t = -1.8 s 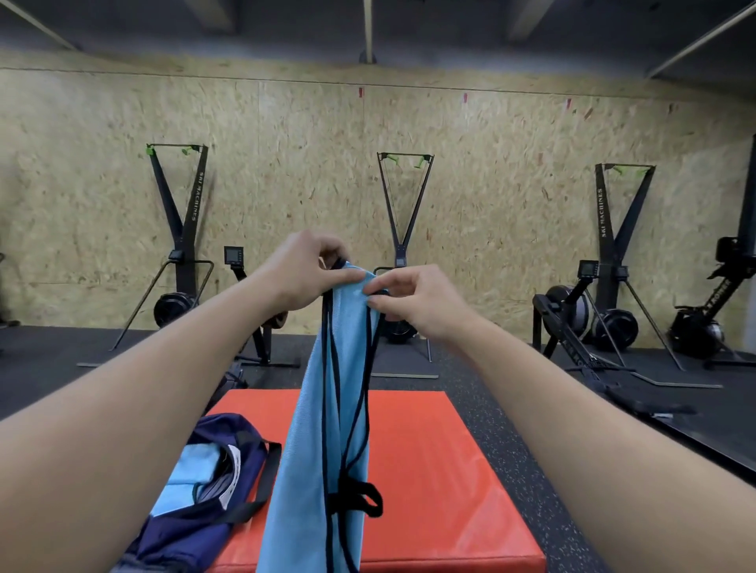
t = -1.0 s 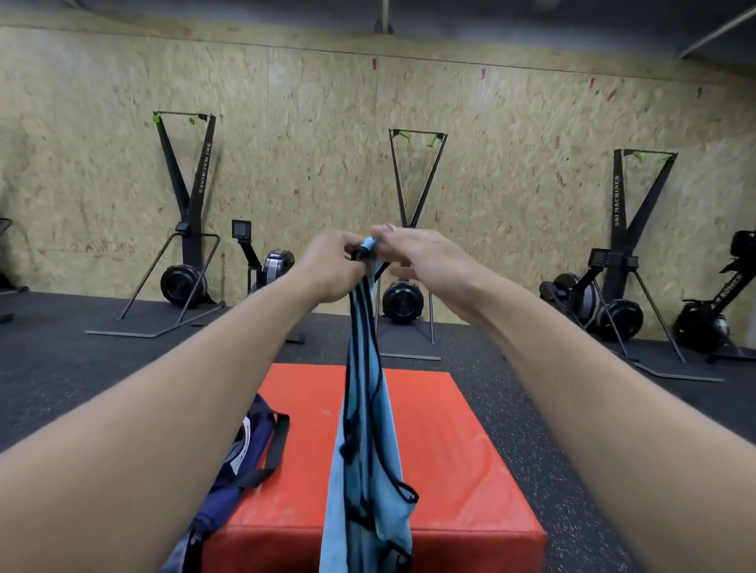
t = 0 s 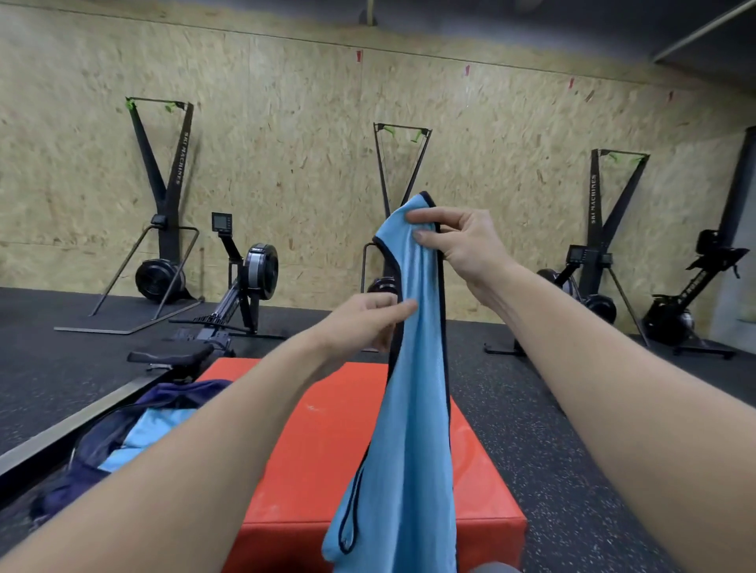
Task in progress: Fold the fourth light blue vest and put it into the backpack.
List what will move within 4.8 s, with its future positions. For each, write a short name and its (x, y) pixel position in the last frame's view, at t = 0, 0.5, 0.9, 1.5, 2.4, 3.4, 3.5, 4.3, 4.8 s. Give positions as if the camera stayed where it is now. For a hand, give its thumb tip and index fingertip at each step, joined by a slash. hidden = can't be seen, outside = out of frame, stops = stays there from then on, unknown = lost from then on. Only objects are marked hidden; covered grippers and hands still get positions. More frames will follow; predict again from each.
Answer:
light blue vest with black trim: (410, 413) (417, 409) (391, 404) (374, 425) (378, 468) (375, 445) (374, 451) (355, 479) (349, 457)
left hand: (419, 309)/(407, 328) (318, 390)/(337, 381) (285, 279)/(281, 274) (263, 241)/(266, 253) (228, 185)/(242, 210) (259, 233)/(283, 242) (271, 251)/(294, 258) (284, 375)/(302, 377) (302, 404)/(302, 397)
right hand: (414, 235)/(408, 220) (496, 218)/(497, 202) (512, 239)/(500, 215) (518, 240)/(507, 225) (567, 202)/(548, 194) (530, 256)/(511, 252) (518, 272)/(498, 270) (431, 376)/(414, 374) (399, 406)/(400, 403)

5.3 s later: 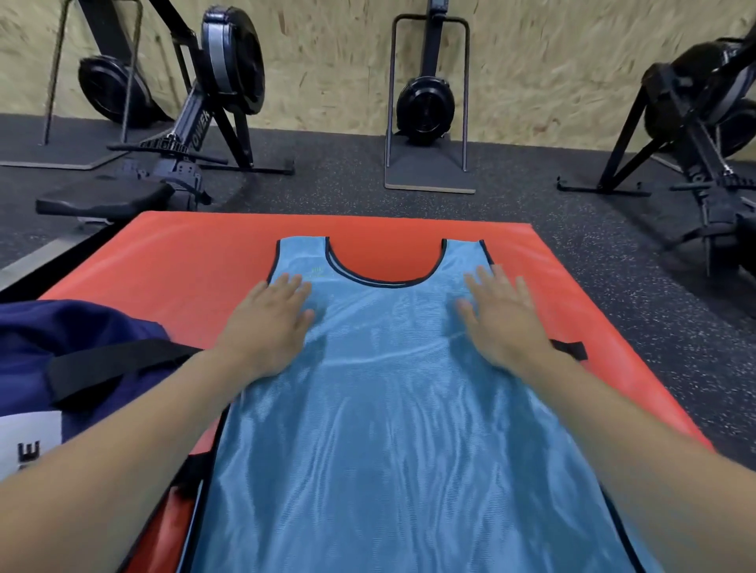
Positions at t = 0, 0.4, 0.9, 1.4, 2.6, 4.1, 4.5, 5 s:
light blue vest with black trim: (390, 413) (389, 398) (380, 406) (389, 401) (404, 440) (429, 526) (436, 530) (438, 536)
left hand: (309, 306)/(305, 279) (345, 335)/(340, 304) (341, 337)/(342, 302) (242, 346)/(257, 318) (327, 481)/(317, 417) outside outside outside
right hand: (463, 297)/(471, 271) (423, 324)/(429, 298) (371, 332)/(378, 302) (457, 326)/(468, 300) (476, 481)/(475, 435) outside outside outside

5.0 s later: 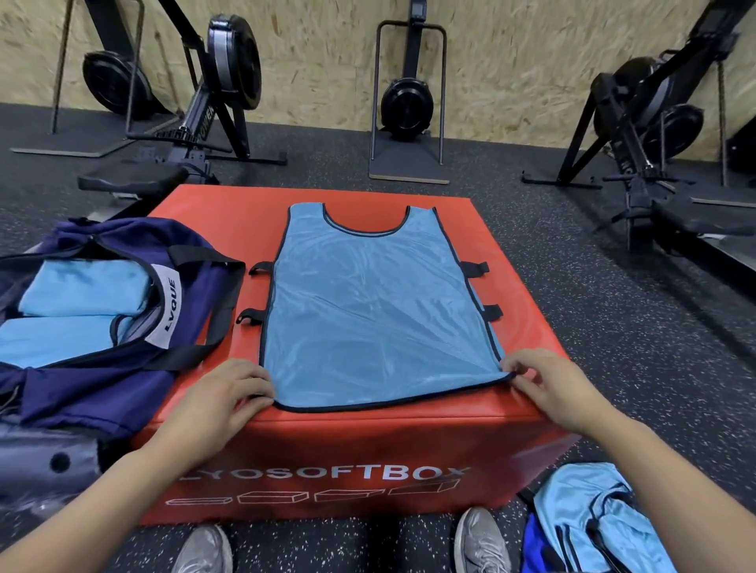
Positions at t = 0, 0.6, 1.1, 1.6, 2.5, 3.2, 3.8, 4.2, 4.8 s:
light blue vest with black trim: (371, 310) (379, 309) (380, 308) (384, 265) (396, 58) outside (384, 302) (384, 406) (373, 330)
left hand: (273, 400)/(273, 402) (275, 378)/(281, 371) (284, 383)/(291, 361) (189, 270)/(235, 267) outside outside (132, 272)/(156, 257) (202, 351)/(224, 341) (263, 251)/(286, 242)
right hand: (511, 384)/(504, 377) (509, 362)/(503, 364) (499, 390)/(503, 360) (555, 272)/(537, 268) outside outside (610, 305)/(602, 279) (574, 362)/(560, 341) (484, 275)/(468, 258)

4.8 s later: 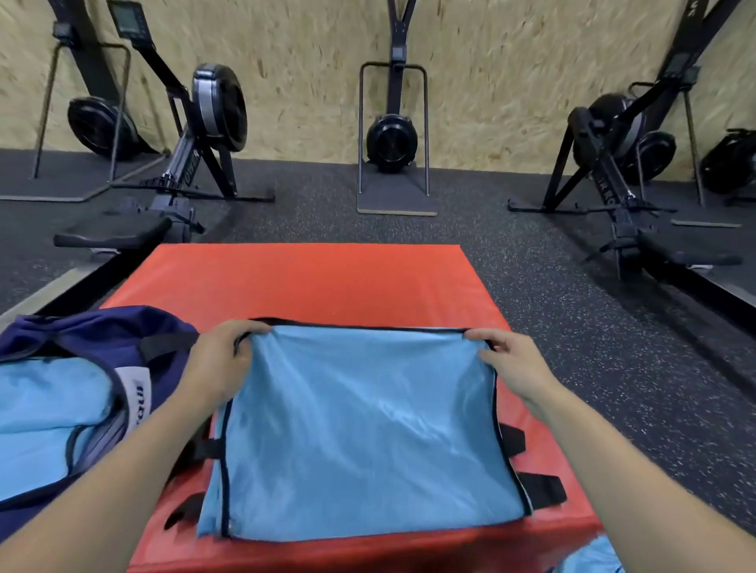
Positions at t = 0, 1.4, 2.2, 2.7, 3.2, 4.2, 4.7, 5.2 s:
light blue vest with black trim: (366, 428) (360, 418) (362, 415) (380, 376) (372, 358) (338, 418) stops
left hand: (242, 343)/(268, 329) (289, 426)/(272, 404) (277, 447)/(261, 409) (299, 351)/(301, 324) (392, 424)/(387, 387) (210, 558)/(235, 511) (202, 568)/(230, 526) (233, 552)/(250, 536)
right hand: (484, 356)/(465, 338) (433, 411)/(441, 385) (441, 418)/(450, 382) (453, 380)/(458, 355) (469, 374)/(477, 354) (487, 556)/(461, 485) (525, 511)/(459, 490) (492, 487)/(438, 469)

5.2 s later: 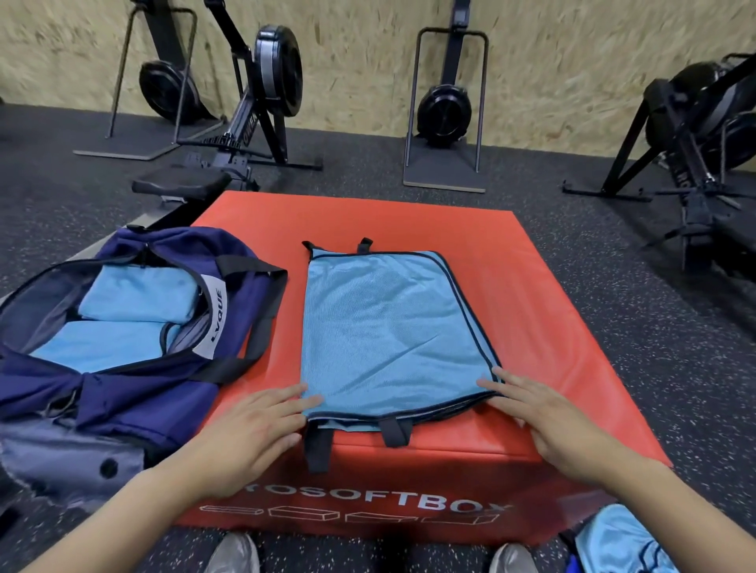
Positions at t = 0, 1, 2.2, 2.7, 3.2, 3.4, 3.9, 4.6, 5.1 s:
light blue vest with black trim: (390, 334) (413, 350) (398, 377) (396, 378) (394, 376) (391, 375) (395, 355) (440, 364) (423, 358)
left hand: (299, 433)/(310, 428) (303, 297)/(317, 297) (346, 361)/(336, 330) (330, 373)/(320, 338) (332, 385)/(323, 346) (325, 380)/(317, 341) (327, 361)/(326, 330) (395, 376)/(399, 363) (334, 422)/(355, 398)
right hand: (536, 420)/(483, 400) (516, 307)/(507, 278) (464, 341)/(470, 316) (463, 358)/(466, 329) (441, 369)/(443, 337) (441, 356)/(439, 336) (405, 335)/(394, 315) (481, 365)/(476, 337) (538, 441)/(504, 424)

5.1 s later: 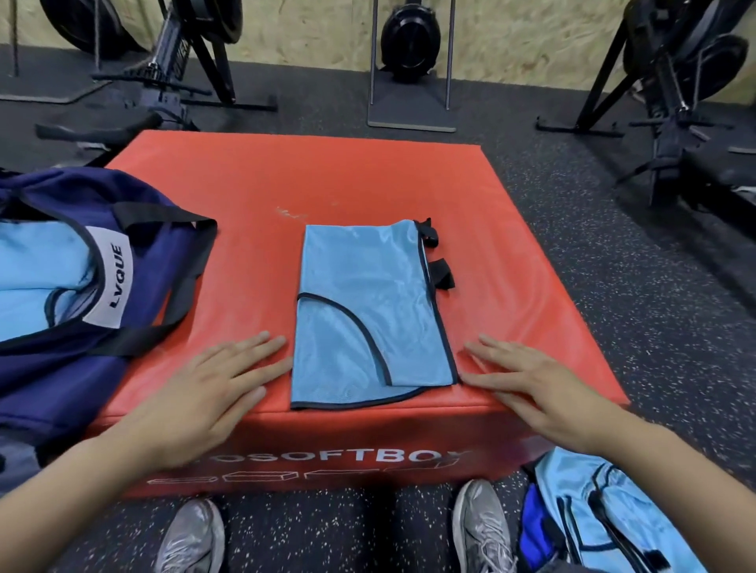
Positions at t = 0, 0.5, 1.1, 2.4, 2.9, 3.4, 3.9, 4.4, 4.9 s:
light blue vest with black trim: (369, 311) (366, 304) (384, 315) (386, 312) (386, 314) (383, 315) (385, 295) (363, 324) (353, 340)
left hand: (265, 390)/(293, 360) (294, 398)/(317, 384) (331, 298)/(333, 295) (249, 338)/(247, 318) (251, 333)/(255, 315) (317, 312)/(326, 285) (319, 298)/(331, 282) (276, 393)/(288, 344) (284, 456)/(304, 427)
right hand: (494, 390)/(458, 375) (475, 386)/(422, 368) (426, 298)/(414, 272) (306, 298)/(319, 262) (347, 286)/(361, 252) (376, 299)/(388, 260) (400, 301)/(393, 274) (435, 424)/(411, 382) (437, 415)/(407, 384)

